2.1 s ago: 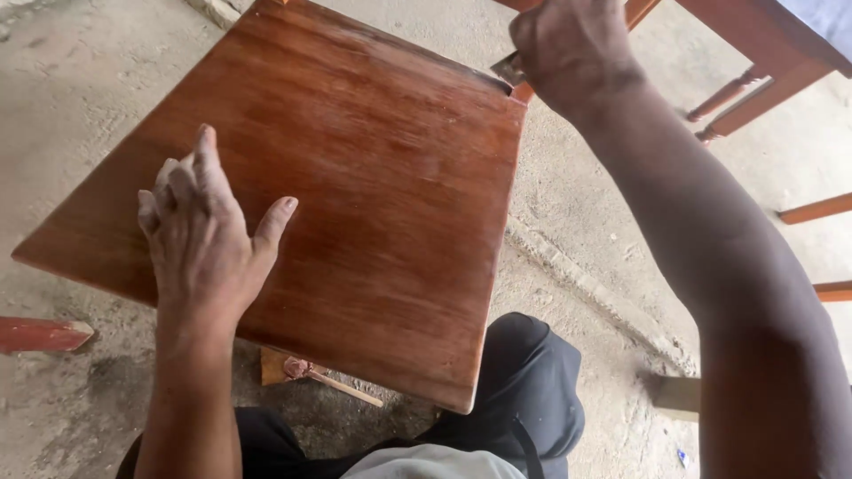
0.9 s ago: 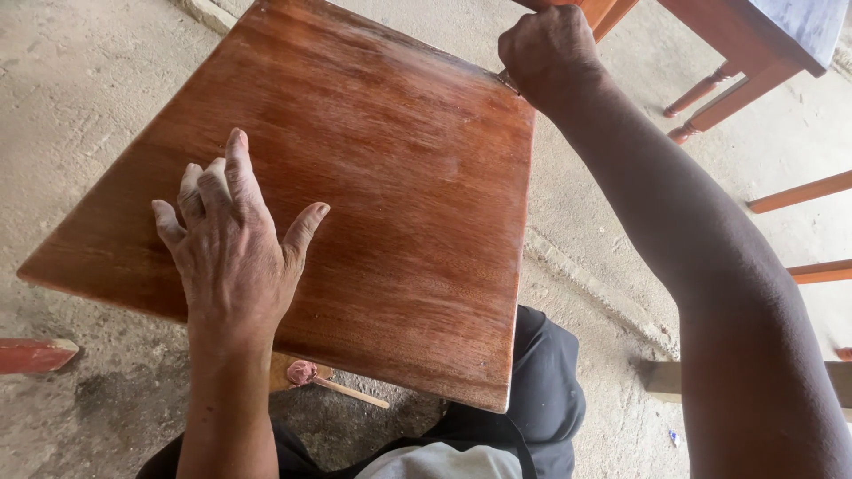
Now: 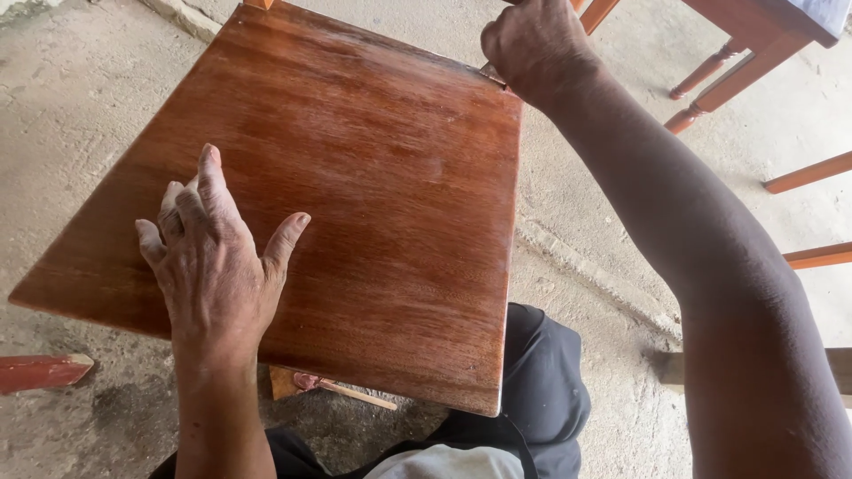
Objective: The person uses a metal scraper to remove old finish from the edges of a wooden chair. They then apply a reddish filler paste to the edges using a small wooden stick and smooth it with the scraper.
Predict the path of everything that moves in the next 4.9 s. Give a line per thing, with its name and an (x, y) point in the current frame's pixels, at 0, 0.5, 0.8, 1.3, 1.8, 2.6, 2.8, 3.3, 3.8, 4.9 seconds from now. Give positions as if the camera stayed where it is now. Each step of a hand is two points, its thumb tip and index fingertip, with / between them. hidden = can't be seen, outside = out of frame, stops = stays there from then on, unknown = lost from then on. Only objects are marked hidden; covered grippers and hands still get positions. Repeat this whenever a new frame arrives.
metal scraper: (494, 75) (494, 86) (495, 78) hidden hidden (582, 152) (540, 181) (510, 145) (501, 142) (499, 135)
left hand: (308, 214)/(205, 150) (311, 216)/(207, 153) (310, 214)/(205, 152) (310, 216)/(203, 150) (308, 215)/(201, 152) (344, 219)/(318, 187) (515, 237)/(492, 205) (502, 130)/(506, 145) (485, 133)/(487, 141) (489, 127)/(490, 133)
right hand: (514, 44)/(532, 52) (524, 51)/(530, 64) (507, 56)/(525, 53) (518, 51)/(523, 66) (510, 52)/(520, 59) (601, 154)/(580, 148) (559, 187)/(541, 180) (517, 147)/(495, 148) (511, 147)/(490, 150) (509, 141)/(490, 147)

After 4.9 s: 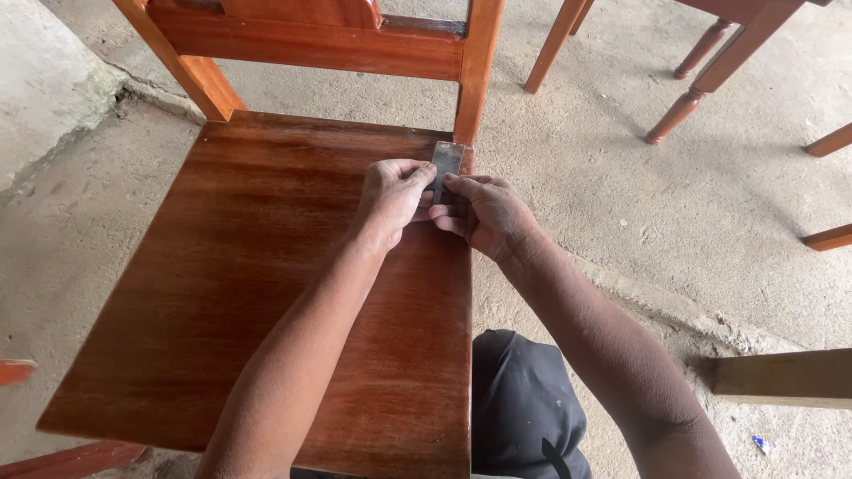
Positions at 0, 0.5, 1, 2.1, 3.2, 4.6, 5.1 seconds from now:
metal scraper: (445, 172) (445, 165) (442, 171) (445, 171) (487, 162) (599, 223) (589, 221)
left hand: (432, 167)/(438, 170) (432, 163)/(437, 165) (429, 166)/(434, 170) (432, 168)/(436, 170) (429, 163)/(431, 170) (477, 132)/(423, 78) (446, 147)/(365, 84)
right hand: (454, 176)/(438, 185) (454, 174)/(437, 182) (451, 176)/(436, 186) (453, 178)/(437, 186) (508, 175)/(490, 179) (595, 231)/(589, 232) (585, 229)/(579, 231)

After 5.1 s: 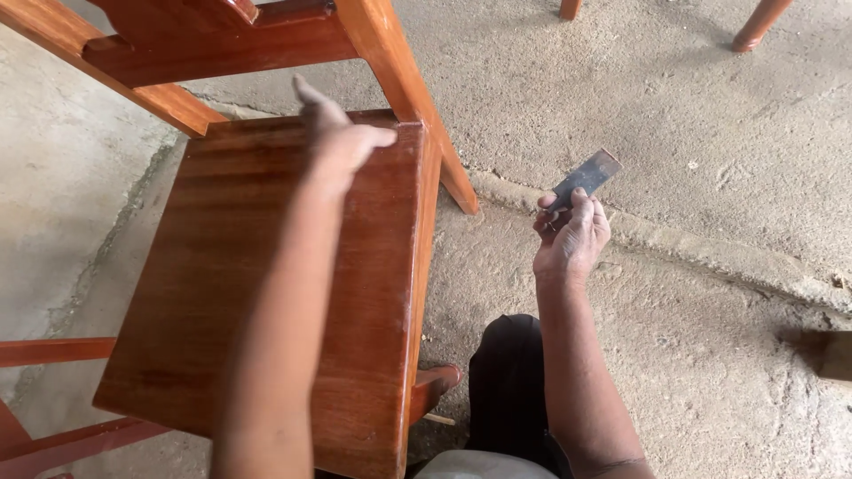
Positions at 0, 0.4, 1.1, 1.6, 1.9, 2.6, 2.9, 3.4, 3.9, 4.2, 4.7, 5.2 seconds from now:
varnished wooden chair: (266, 233) (266, 233) (266, 233) (266, 233) (270, 290) (255, 258) (268, 242) (254, 255) (229, 233) stops
metal scraper: (583, 180) (576, 181) (551, 189) (541, 191) (527, 183) (521, 189) (554, 188) (568, 181) (570, 177) (575, 175) (569, 175) (532, 172)
left hand: (396, 128)/(303, 81) (249, 95)/(275, 127) (469, 287)/(439, 176) (115, 414)/(24, 447) (136, 452)/(195, 384) (66, 389)/(114, 357) (59, 334)/(113, 289) (75, 319)/(102, 334) (355, 295)/(258, 235) (395, 259)/(313, 196) (431, 294)/(376, 225) (410, 343)/(394, 346)
right hand: (580, 191)/(572, 193) (574, 191)/(566, 195) (554, 197)/(547, 202) (544, 199)/(535, 196) (532, 191)/(525, 192) (524, 195)/(519, 198) (554, 193)/(548, 199) (567, 192)/(561, 199) (567, 187)/(563, 193) (575, 184)/(570, 192) (567, 186)/(565, 193) (540, 192)/(529, 193)

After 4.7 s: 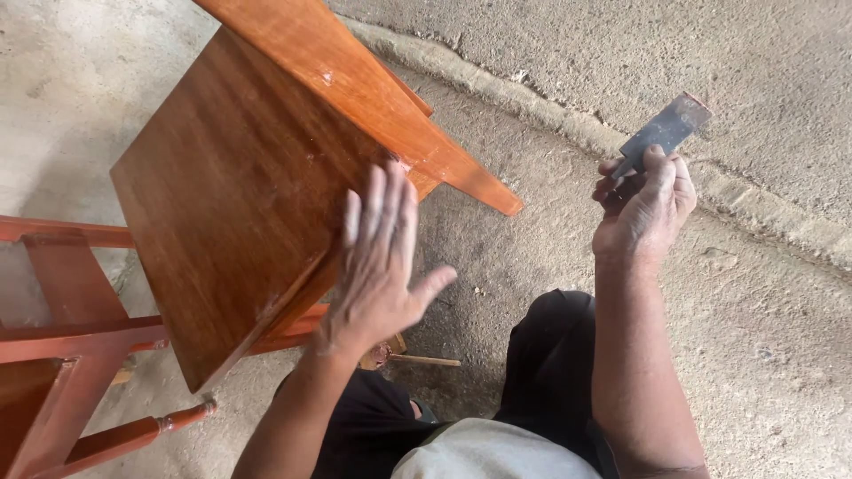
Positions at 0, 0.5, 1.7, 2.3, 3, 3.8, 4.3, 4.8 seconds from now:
metal scraper: (662, 134) (604, 128) (314, 286) (325, 278) (350, 205) hidden hidden hidden
left hand: (448, 261)/(391, 179) (418, 308)/(403, 305) (276, 355)/(322, 254) (314, 299)/(355, 256) unknown
right hand: (653, 150)/(648, 160) (607, 157)/(592, 157) (329, 299)/(322, 297) (346, 292)/(329, 287) (370, 227)/(354, 212) (401, 327)/(403, 324) (417, 331)/(427, 324) (426, 305)/(436, 311)

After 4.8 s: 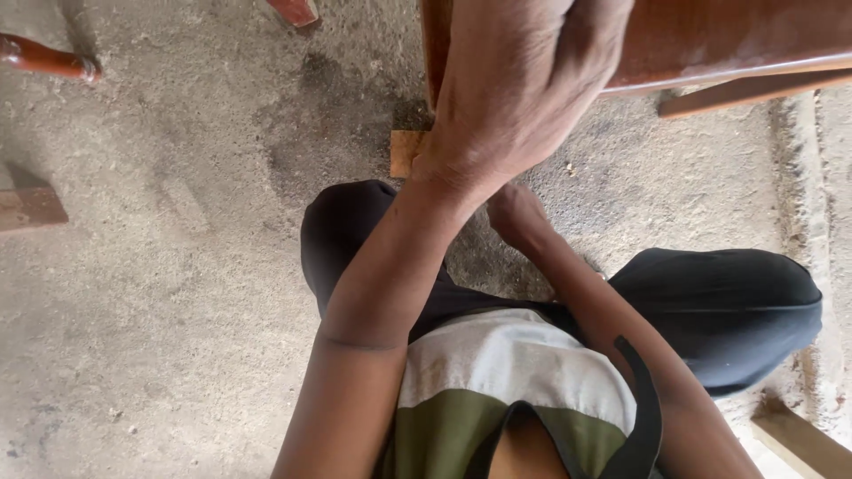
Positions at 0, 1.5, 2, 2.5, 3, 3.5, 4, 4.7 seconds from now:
left hand: (554, 39)/(555, 31) outside outside outside outside outside outside outside

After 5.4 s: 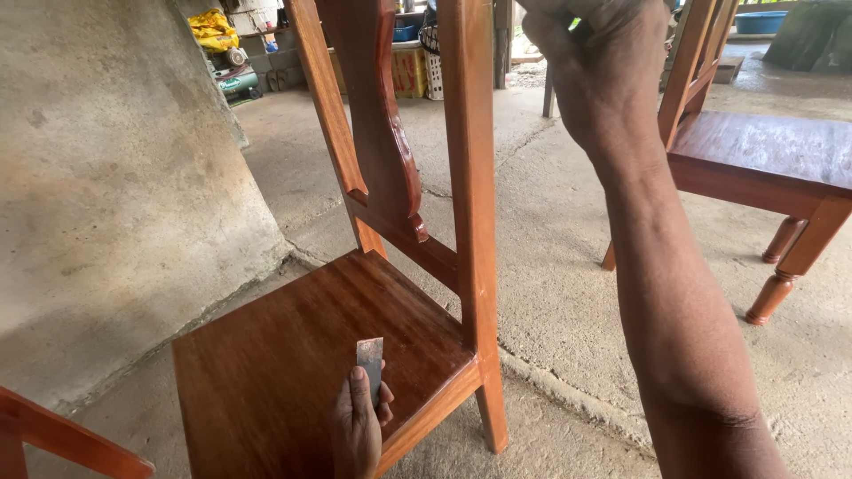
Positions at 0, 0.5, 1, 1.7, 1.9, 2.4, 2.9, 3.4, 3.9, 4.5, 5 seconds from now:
metal scraper: (370, 367) (371, 366) (369, 366) (367, 367) (366, 366) (360, 369) (384, 385) (411, 373) (402, 371) (401, 373) (392, 379)
small wooden stick: hidden hidden hidden hidden hidden hidden (553, 380) (547, 411) (526, 389) (518, 386) (518, 383)
left hand: (354, 369)/(383, 365) (356, 368)/(385, 364) (355, 368)/(383, 364) (351, 368)/(380, 365) (351, 366)/(379, 364) (347, 369)/(375, 365) (376, 385)/(390, 380) (409, 368)/(412, 368) (401, 362)/(402, 371) (399, 369)/(403, 379) (391, 382)/(393, 383)
right hand: (557, 12)/(536, 29) (520, 12)/(506, 7) outside/(518, 31) (537, 17)/(515, 23) (540, 15)/(521, 14) (608, 133)/(590, 143) (565, 395)/(556, 390) (562, 426)/(552, 422) (537, 401)/(531, 394) (529, 399)/(525, 391) (523, 394)/(528, 387)

